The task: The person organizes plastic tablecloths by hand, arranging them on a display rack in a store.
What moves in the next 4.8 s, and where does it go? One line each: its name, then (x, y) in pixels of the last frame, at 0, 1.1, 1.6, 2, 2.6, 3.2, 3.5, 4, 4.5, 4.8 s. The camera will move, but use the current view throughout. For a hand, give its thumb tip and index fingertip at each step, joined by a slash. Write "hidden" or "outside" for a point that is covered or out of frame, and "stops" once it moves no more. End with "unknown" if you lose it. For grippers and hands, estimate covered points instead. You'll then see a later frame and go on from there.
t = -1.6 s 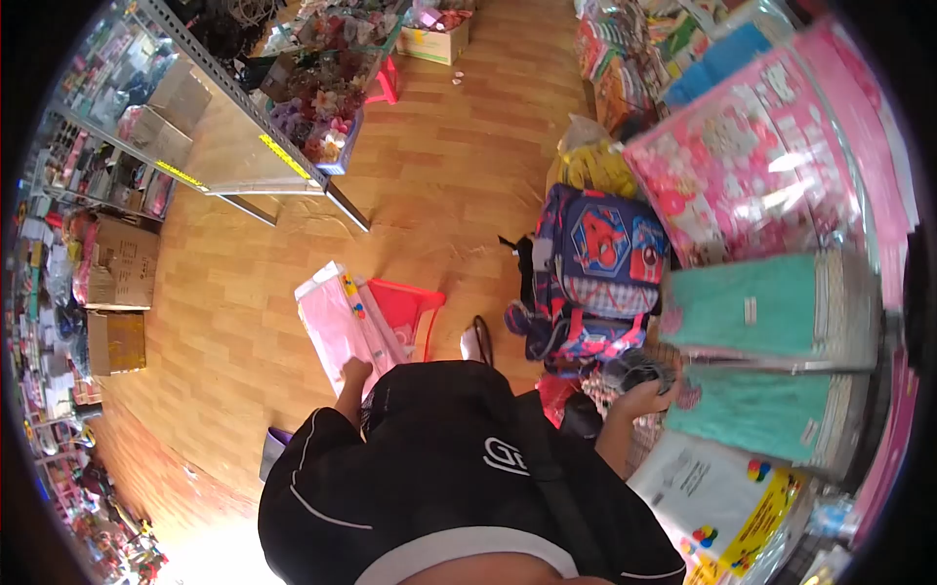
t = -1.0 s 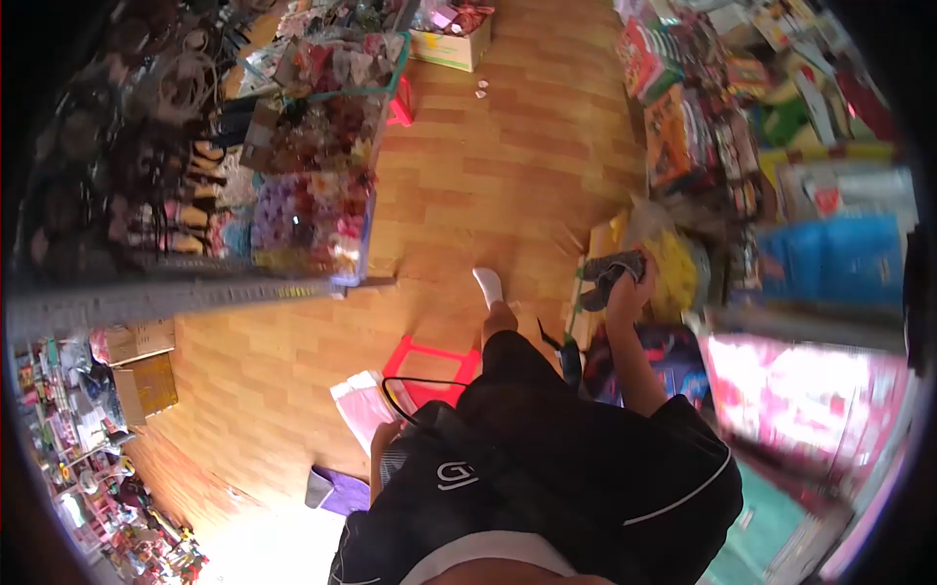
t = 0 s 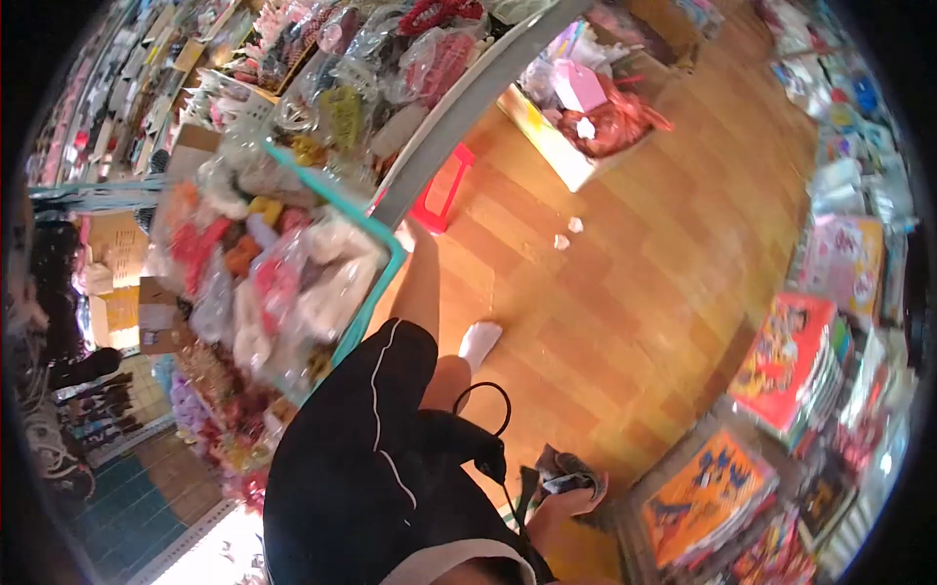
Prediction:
grey cleaning cloth: (564, 475) (790, 328) outside outside outside outside outside outside outside outside
red plastic stool: (442, 187) (453, 380) outside outside outside outside outside outside outside (319, 564)
left hand: (422, 197)/(417, 199) (482, 416)/(430, 406) outside outside outside outside outside outside outside (312, 569)/(322, 572)
right hand: (593, 485)/(604, 473) (783, 282)/(768, 247) outside outside outside outside outside outside outside outside

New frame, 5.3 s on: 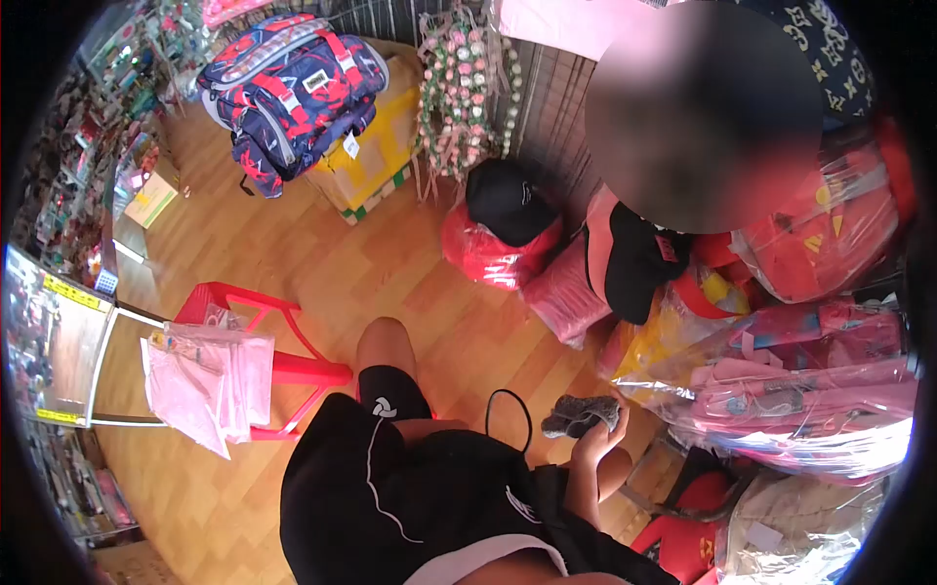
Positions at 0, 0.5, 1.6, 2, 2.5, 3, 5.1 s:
grey cleaning cloth: (580, 417) (576, 439) (533, 438) (529, 440) (529, 428) (563, 358) (544, 330)
pink plastic tablecloth pack: (559, 22) (559, 22) (559, 22) (559, 22) (559, 22) (559, 22) outside
left hand: (466, 421)/(475, 414) (460, 415)/(466, 409) (259, 277)/(259, 256) (301, 268)/(305, 251) (358, 327)/(361, 319) (469, 199)/(469, 200) unknown
right hand: (606, 413)/(612, 394) (601, 438)/(610, 419) (556, 441)/(563, 418) (553, 438)/(556, 418) (551, 425)/(554, 402) (585, 358)/(596, 339) (588, 322)/(581, 310)

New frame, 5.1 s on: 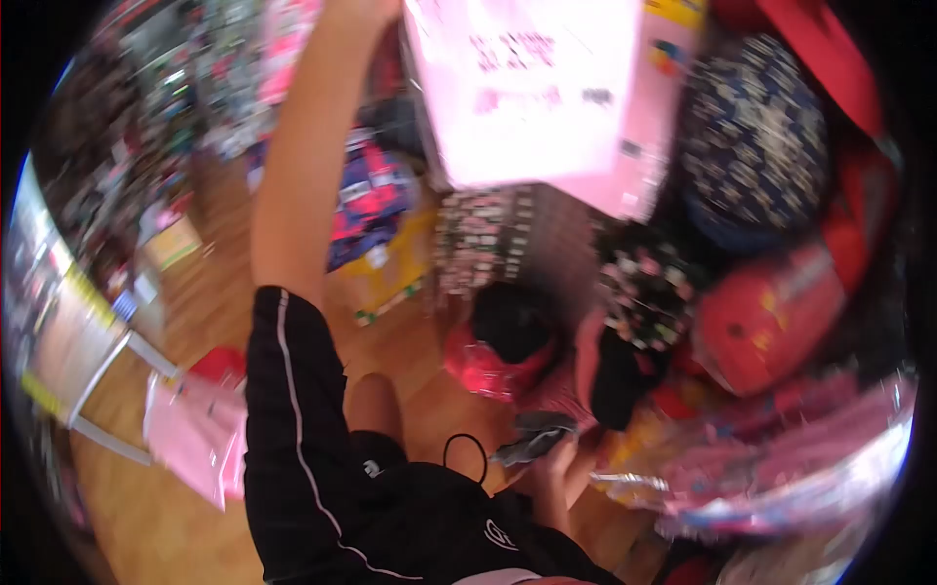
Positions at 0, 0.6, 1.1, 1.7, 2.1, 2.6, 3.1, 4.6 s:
grey cleaning cloth: (533, 436) (315, 360) (218, 443) (195, 368) (247, 355) (283, 364) (197, 479) (492, 397)
pink plastic tablecloth pack: (520, 80) (187, 407) (179, 432) (179, 432) (197, 427) (109, 441) (188, 440) (158, 466)
left hand: outside (133, 408)/(139, 403) (221, 454)/(188, 448) unknown
right hand: (573, 429)/(567, 419) (332, 325)/(311, 311) (227, 448)/(201, 445) (195, 370)/(193, 360) (235, 343)/(231, 339) (272, 346)/(266, 341) (201, 474)/(175, 468) (509, 382)/(499, 377)

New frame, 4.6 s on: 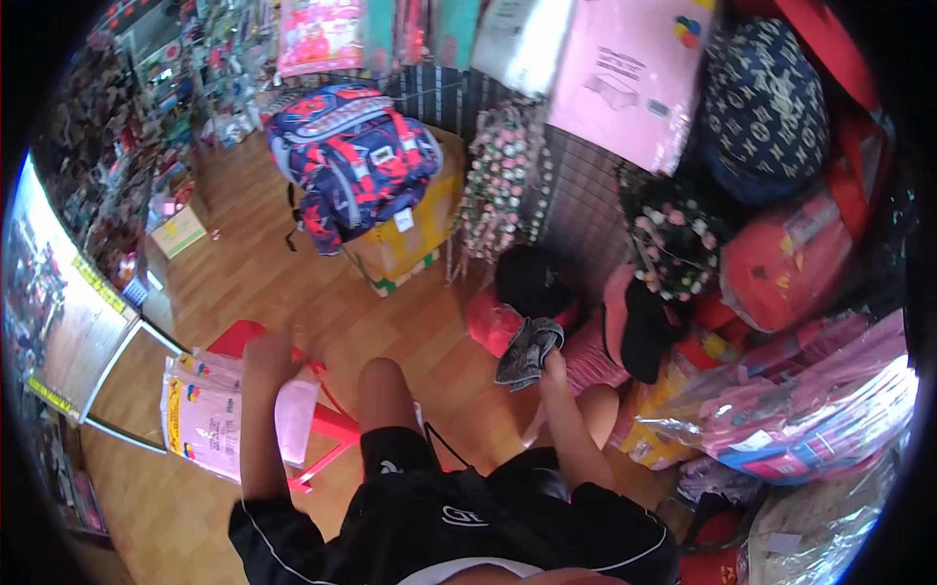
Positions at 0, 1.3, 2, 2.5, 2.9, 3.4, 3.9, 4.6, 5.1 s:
grey cleaning cloth: (529, 352) (545, 381) (305, 339) (249, 425) (210, 374) (187, 378) (278, 295) (339, 316) (241, 447)
pink plastic tablecloth pack: (632, 76) (577, 14) (231, 401) (213, 412) (213, 412) (213, 412) (224, 412) (226, 412) (212, 417)
left hand: (318, 357)/(287, 327) outside (190, 403)/(185, 413) (251, 452)/(223, 451) (250, 447)/(222, 446) unknown
right hand: (545, 337)/(535, 332) (560, 370)/(555, 367) (300, 315)/(292, 307) (248, 435)/(217, 436) (203, 374)/(196, 365) (188, 387)/(178, 380) (260, 280)/(266, 278) (326, 291)/(323, 292) (246, 458)/(222, 461)

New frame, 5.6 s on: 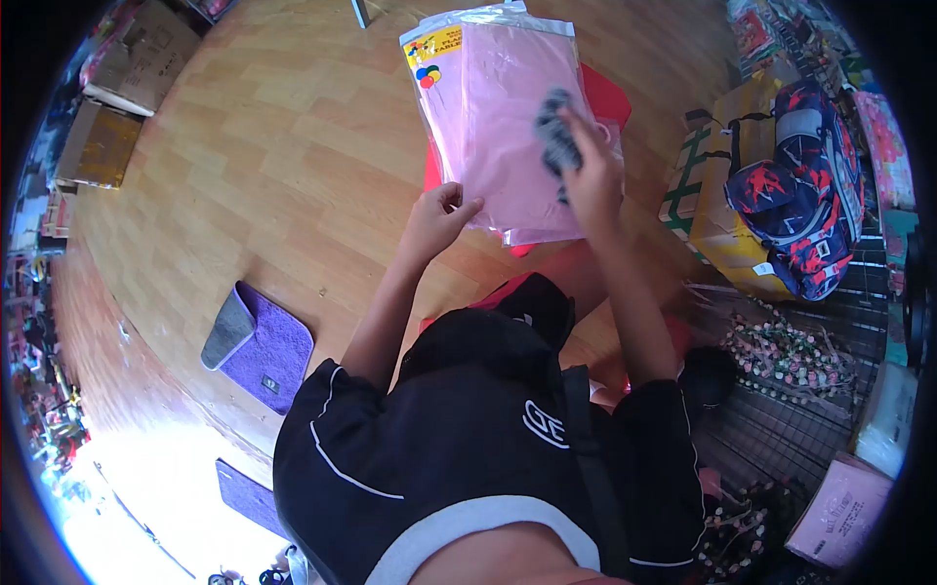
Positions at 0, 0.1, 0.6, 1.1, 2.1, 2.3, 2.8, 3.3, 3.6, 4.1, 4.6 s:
grey cleaning cloth: (558, 139) (488, 187) (495, 187) (509, 144) (565, 50) (659, 91) (739, 424) (683, 519) (684, 521) (680, 496) (718, 465)
pink plastic tablecloth pack: (520, 124) (528, 122) (524, 123) (524, 111) (529, 129) (536, 128) (605, 190) stops
pink plastic tablecloth pack marked 40K: (839, 510) (839, 510) (839, 510) (839, 510) (839, 510) (839, 510) (839, 510) hidden hidden hidden (890, 405)
left hand: (478, 204)/(458, 214) (480, 203)/(464, 212) (477, 206)/(478, 209) (486, 189)/(480, 187) (481, 188)/(474, 189) (480, 186)/(473, 179) (638, 77)/(615, 54) unknown
right hand: (565, 155)/(561, 116) (513, 193)/(483, 156) (492, 186)/(468, 160) (485, 164)/(464, 139) (574, 48)/(571, 39) (684, 80)/(674, 71) (763, 428)/(766, 411) (694, 535)/(706, 521) (692, 537)/(705, 524) (689, 513)/(701, 500) (732, 480)/(744, 460)

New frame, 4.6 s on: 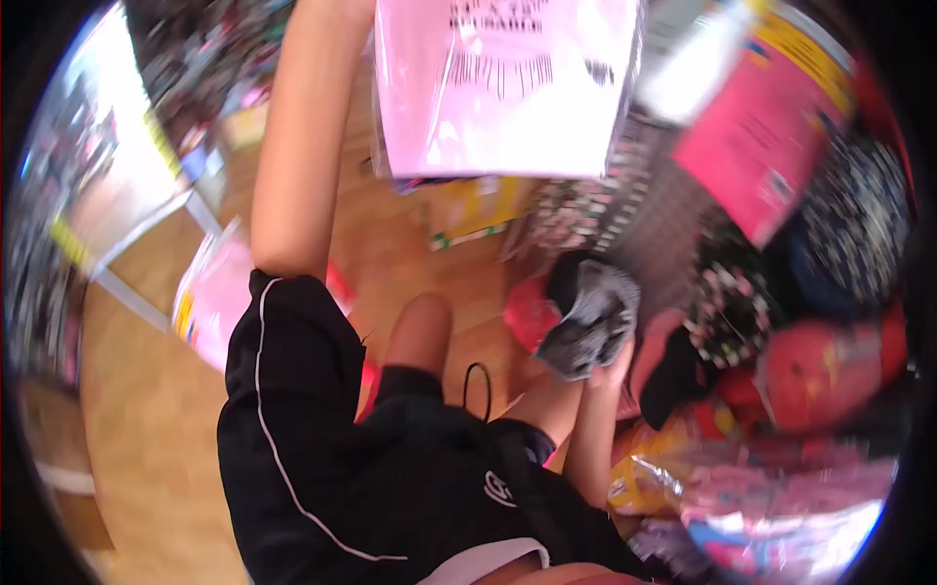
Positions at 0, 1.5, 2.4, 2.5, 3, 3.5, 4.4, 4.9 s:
grey cleaning cloth: (589, 317) (393, 293) (251, 341) (241, 326) (225, 308) (214, 286) (387, 195) (244, 344)
pink plastic tablecloth pack marked 40K: (502, 73) (143, 341) (222, 331) (220, 331) (216, 327) (218, 326) (183, 310) (228, 319)
left hand: outside (175, 431)/(255, 360) (258, 386)/(259, 383) (256, 385)/(257, 380) (249, 379)/(243, 376) (251, 384)/(245, 377) (225, 288)/(209, 279) (243, 381)/(238, 386)
right hand: (617, 306)/(603, 284) (411, 259)/(389, 256) (258, 370)/(225, 364) (243, 348)/(213, 338) (222, 311)/(215, 312) (202, 313)/(188, 303) (390, 161)/(373, 161) (241, 357)/(211, 347)

